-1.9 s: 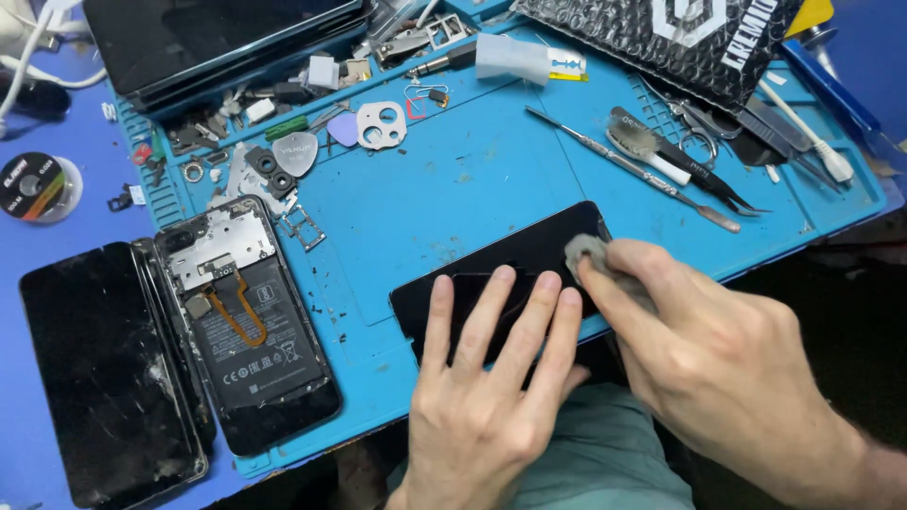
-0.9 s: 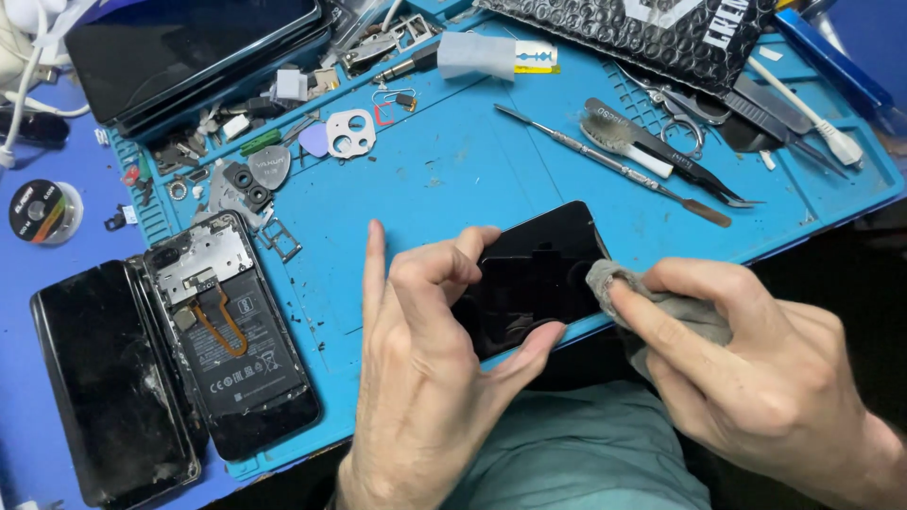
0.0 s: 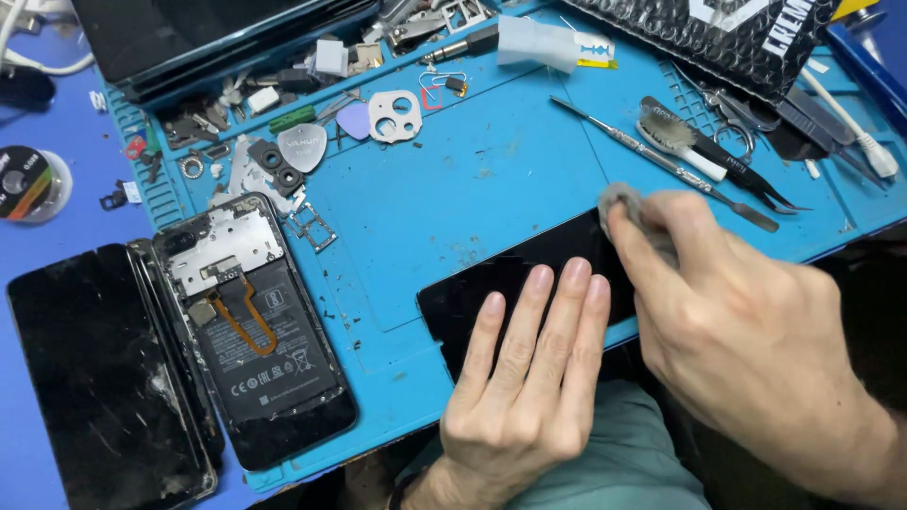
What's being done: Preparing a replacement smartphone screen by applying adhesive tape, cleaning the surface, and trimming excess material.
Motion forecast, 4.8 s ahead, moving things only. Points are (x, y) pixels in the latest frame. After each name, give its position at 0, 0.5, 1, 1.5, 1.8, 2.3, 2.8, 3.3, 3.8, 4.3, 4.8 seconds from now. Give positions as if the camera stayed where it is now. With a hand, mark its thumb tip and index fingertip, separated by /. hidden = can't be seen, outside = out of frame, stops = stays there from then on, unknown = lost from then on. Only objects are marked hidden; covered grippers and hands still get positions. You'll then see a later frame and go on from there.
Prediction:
black replacement phone screen: (522, 280) (543, 286) stops
grey cleaning cloth: (626, 213) (656, 300) (609, 222) (643, 283) (615, 219) (654, 302) (568, 242) (571, 274) (595, 279) (532, 247) (534, 325)
left hand: (593, 331)/(602, 275) (592, 334)/(604, 277) (594, 336)/(607, 285) (601, 334)/(616, 287) (600, 332)/(614, 287) (585, 375)/(598, 311) (551, 387)/(558, 337) (538, 395)/(548, 348) (544, 394)/(549, 350) (532, 416)/(544, 357) (505, 443)/(523, 391)
right hand: (648, 248)/(618, 199) (680, 327)/(634, 283) (643, 266)/(606, 230) (673, 318)/(630, 272) (638, 264)/(608, 226) (676, 346)/(633, 292) (610, 296)/(561, 249) (609, 312)/(558, 272) (631, 318)/(578, 280) (575, 298)/(528, 256) (570, 355)/(516, 323)

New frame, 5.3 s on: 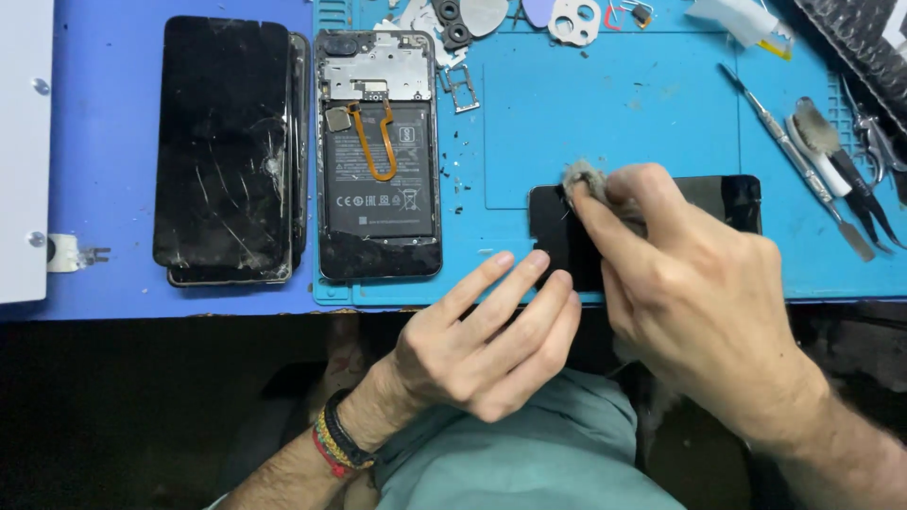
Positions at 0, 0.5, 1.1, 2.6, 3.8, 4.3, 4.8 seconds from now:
grey cleaning cloth: (592, 184) (584, 277) (558, 238) (558, 232) (608, 217) (645, 262) (689, 192)
left hand: (567, 331)/(578, 305) (540, 331)/(557, 301) (520, 347)/(541, 319) (527, 347)/(532, 336) (570, 312)/(585, 297) (566, 310)/(579, 294) (570, 293)/(584, 291)
right hand: (619, 239)/(580, 193) (618, 312)/(571, 265) (586, 281)/(542, 232) (594, 280)/(547, 235) (635, 276)/(596, 215) (668, 302)/(635, 249) (704, 251)/(673, 191)

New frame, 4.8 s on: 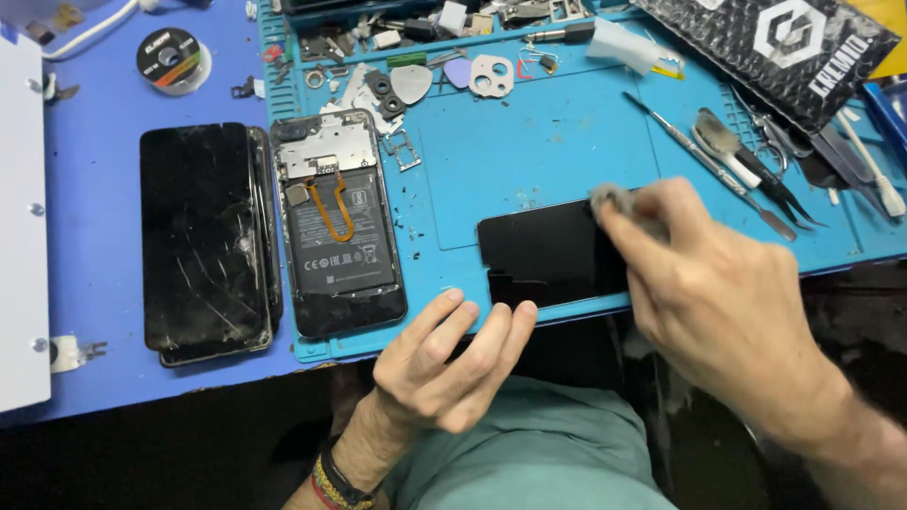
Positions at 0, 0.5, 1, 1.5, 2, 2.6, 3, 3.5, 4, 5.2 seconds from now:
grey cleaning cloth: (616, 203) (631, 260) (661, 198) (693, 267) (685, 200) (746, 412) (630, 451) hidden hidden hidden
left hand: (519, 311)/(532, 307) (524, 313)/(536, 308) (524, 312)/(537, 306) (524, 313)/(537, 307) (523, 304)/(536, 306) (530, 309)/(547, 312) (506, 337)/(517, 318) (447, 313)/(463, 290) (461, 313)/(473, 287) (678, 403)/(641, 301)
right hand: (641, 252)/(603, 204) (656, 292)/(616, 244) (683, 245)/(650, 201) (707, 293)/(678, 247) (701, 244)/(679, 202) (750, 420)/(686, 417) (631, 497)/(602, 420) unknown

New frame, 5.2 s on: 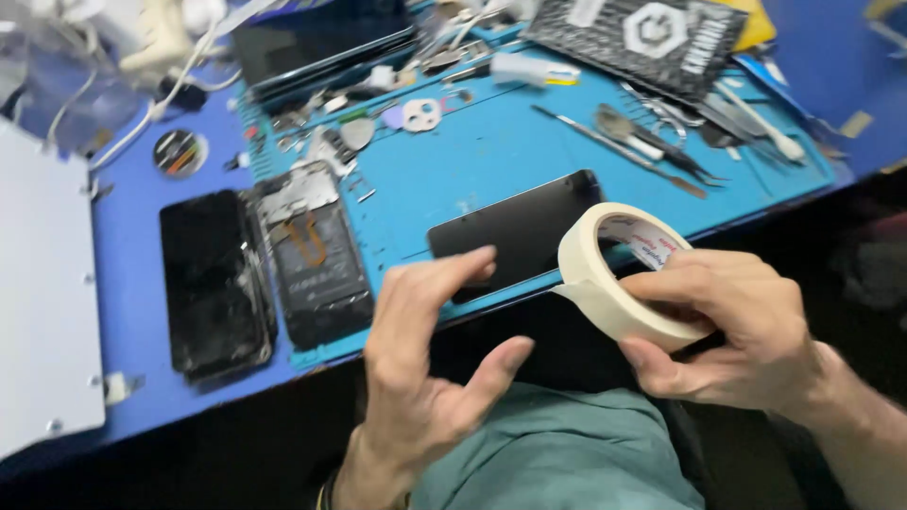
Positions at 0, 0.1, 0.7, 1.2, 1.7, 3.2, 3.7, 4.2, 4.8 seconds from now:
roll of masking tape: (635, 276) (609, 266) (585, 224) (599, 200) (750, 187) (669, 165) stops
strip of masking tape: hidden hidden hidden (470, 255) (557, 258) (506, 241) stops
left hand: (523, 334)/(491, 264) (530, 325)/(495, 250) (509, 252)/(484, 263) (407, 251)/(390, 265) (407, 259)/(387, 274) stops
right hand: (626, 340)/(632, 289) (598, 332)/(603, 282) (572, 308)/(552, 246) (628, 286)/(550, 240) (772, 165)/(727, 228) (655, 223)/(590, 203) (645, 224)/(587, 204) (651, 225)/(587, 204) (654, 223)/(585, 205)

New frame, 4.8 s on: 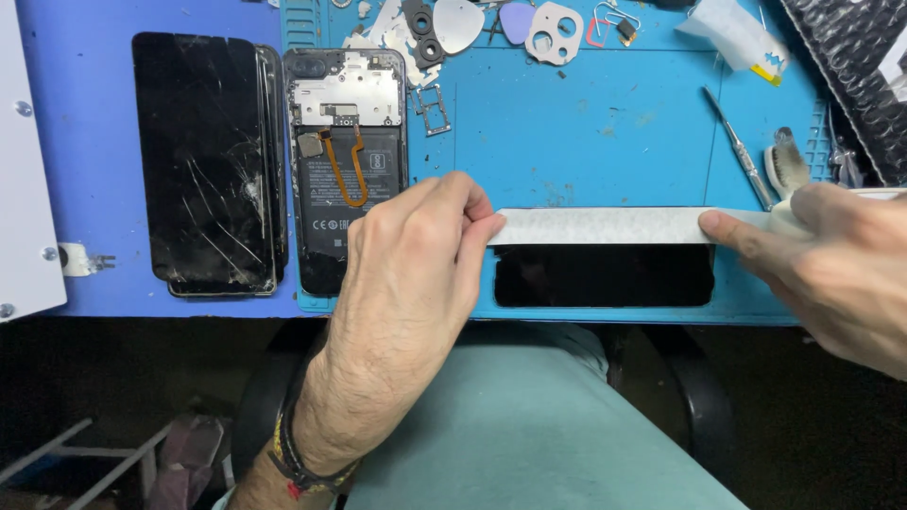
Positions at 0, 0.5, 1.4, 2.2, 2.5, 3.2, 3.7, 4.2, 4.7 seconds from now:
roll of masking tape: (833, 210) (830, 209) hidden outside outside outside outside outside outside
strip of masking tape: (605, 225) (604, 229) (650, 246) (668, 235) (706, 231) (676, 237) (663, 241) (673, 245) (600, 246)
left hand: (493, 222)/(470, 228) (489, 222)/(472, 232) (578, 331)/(527, 231) (722, 375)/(725, 212) (663, 352)/(674, 211) (715, 362)/(744, 216) (702, 321)/(758, 208) (773, 347)/(771, 207) (777, 223)/(769, 214)
right hand: (767, 260)/(702, 200) (766, 249)/(702, 197) (764, 244)/(749, 236) (760, 252)/(781, 288) (762, 250)/(778, 282) (778, 246)/(801, 279) (797, 218)/(823, 276) (787, 206)/(806, 217) (796, 203)/(828, 228)

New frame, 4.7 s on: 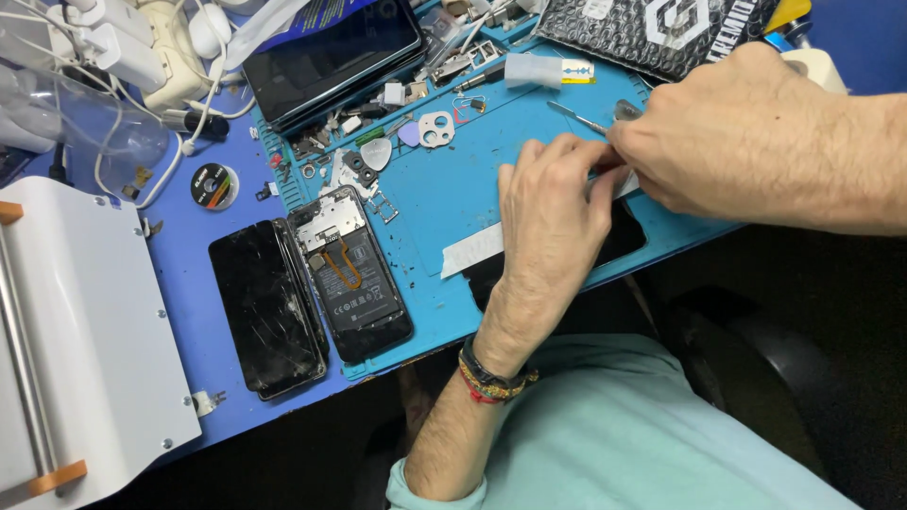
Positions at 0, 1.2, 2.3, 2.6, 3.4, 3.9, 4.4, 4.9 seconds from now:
roll of masking tape: (811, 71) (746, 312) (640, 321) (697, 249) (703, 173) (731, 161) stops
left hand: (621, 174)/(615, 171) (591, 154)/(583, 94) (507, 329)/(491, 352) (448, 328)/(438, 358) (434, 301)/(424, 319) stops
right hand: (644, 153)/(683, 157) (704, 326)/(700, 287) (658, 368)/(583, 329) (709, 318)/(633, 272) (708, 189)/(629, 195) (735, 206)/(657, 189) (730, 199)/(644, 189) (733, 195)/(649, 183)

